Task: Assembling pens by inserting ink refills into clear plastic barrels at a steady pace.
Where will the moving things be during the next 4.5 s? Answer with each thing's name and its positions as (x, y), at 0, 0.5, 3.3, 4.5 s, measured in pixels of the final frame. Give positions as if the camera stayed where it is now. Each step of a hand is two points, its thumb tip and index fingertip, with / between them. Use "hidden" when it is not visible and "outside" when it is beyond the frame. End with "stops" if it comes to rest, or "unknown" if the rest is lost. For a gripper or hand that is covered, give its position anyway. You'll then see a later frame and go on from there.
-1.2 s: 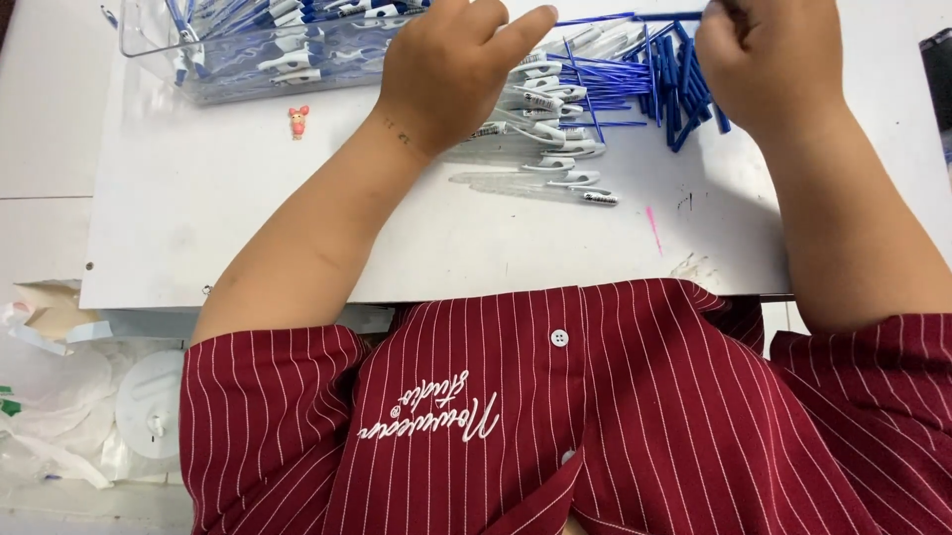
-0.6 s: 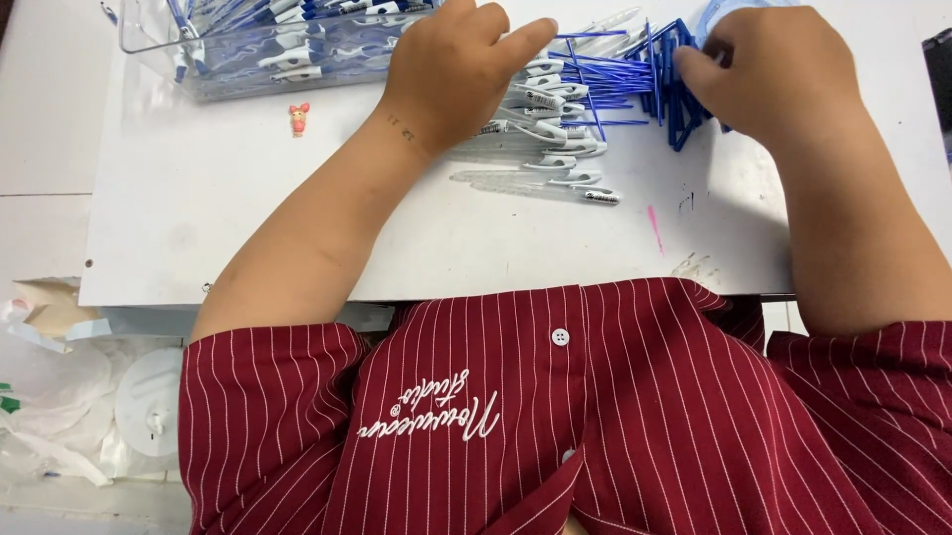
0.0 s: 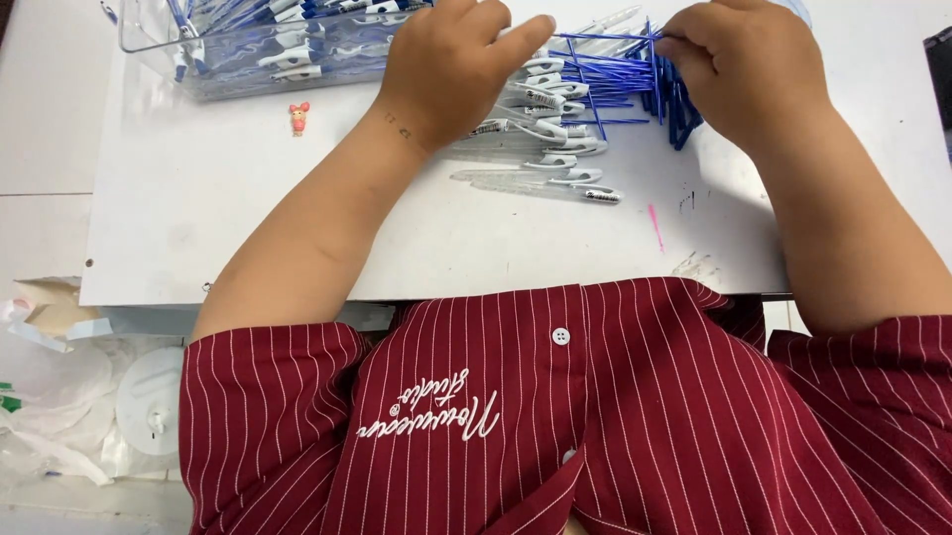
clear pen barrel with white clip: hidden (572, 61) (479, 18) hidden
thin blue ink refill: (598, 36) (593, 60) hidden hidden
left hand: (482, 31)/(540, 27) (567, 62)/(587, 69) (510, 14)/(443, 21) (548, 82)/(589, 64)
right hand: (671, 40)/(669, 45) (633, 54)/(598, 74) outside (657, 86)/(652, 90)

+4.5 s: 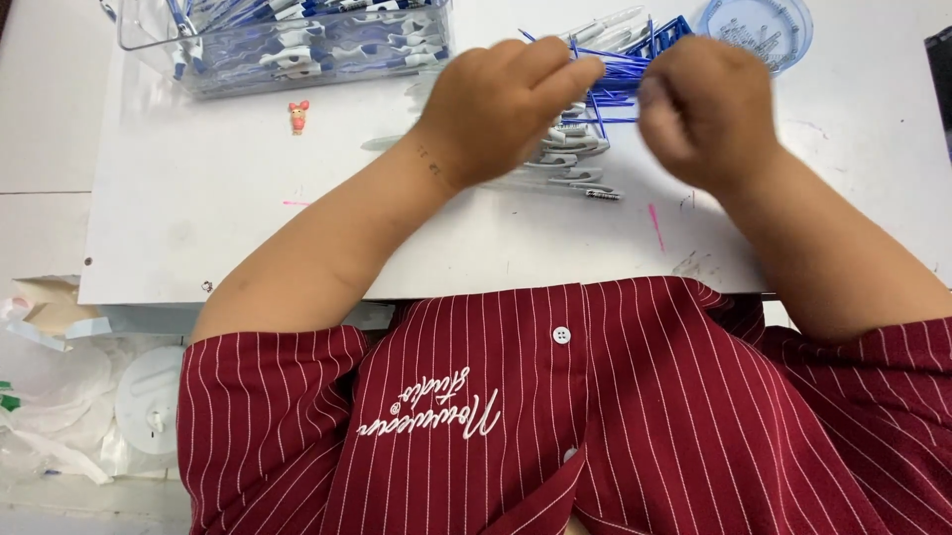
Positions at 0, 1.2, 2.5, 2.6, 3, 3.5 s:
clear pen barrel with white clip: hidden hidden (523, 57) (523, 58) (520, 54) (577, 89)
left hand: (550, 85)/(591, 67) (534, 74)/(578, 66) (600, 99)/(591, 116) (599, 97)/(589, 118) (590, 78)/(596, 96) (579, 83)/(606, 89)
right hand: (659, 90)/(654, 93) (624, 77)/(637, 84) (620, 64)/(617, 141) (618, 64)/(623, 133) (616, 84)/(609, 110) (610, 102)/(596, 96)

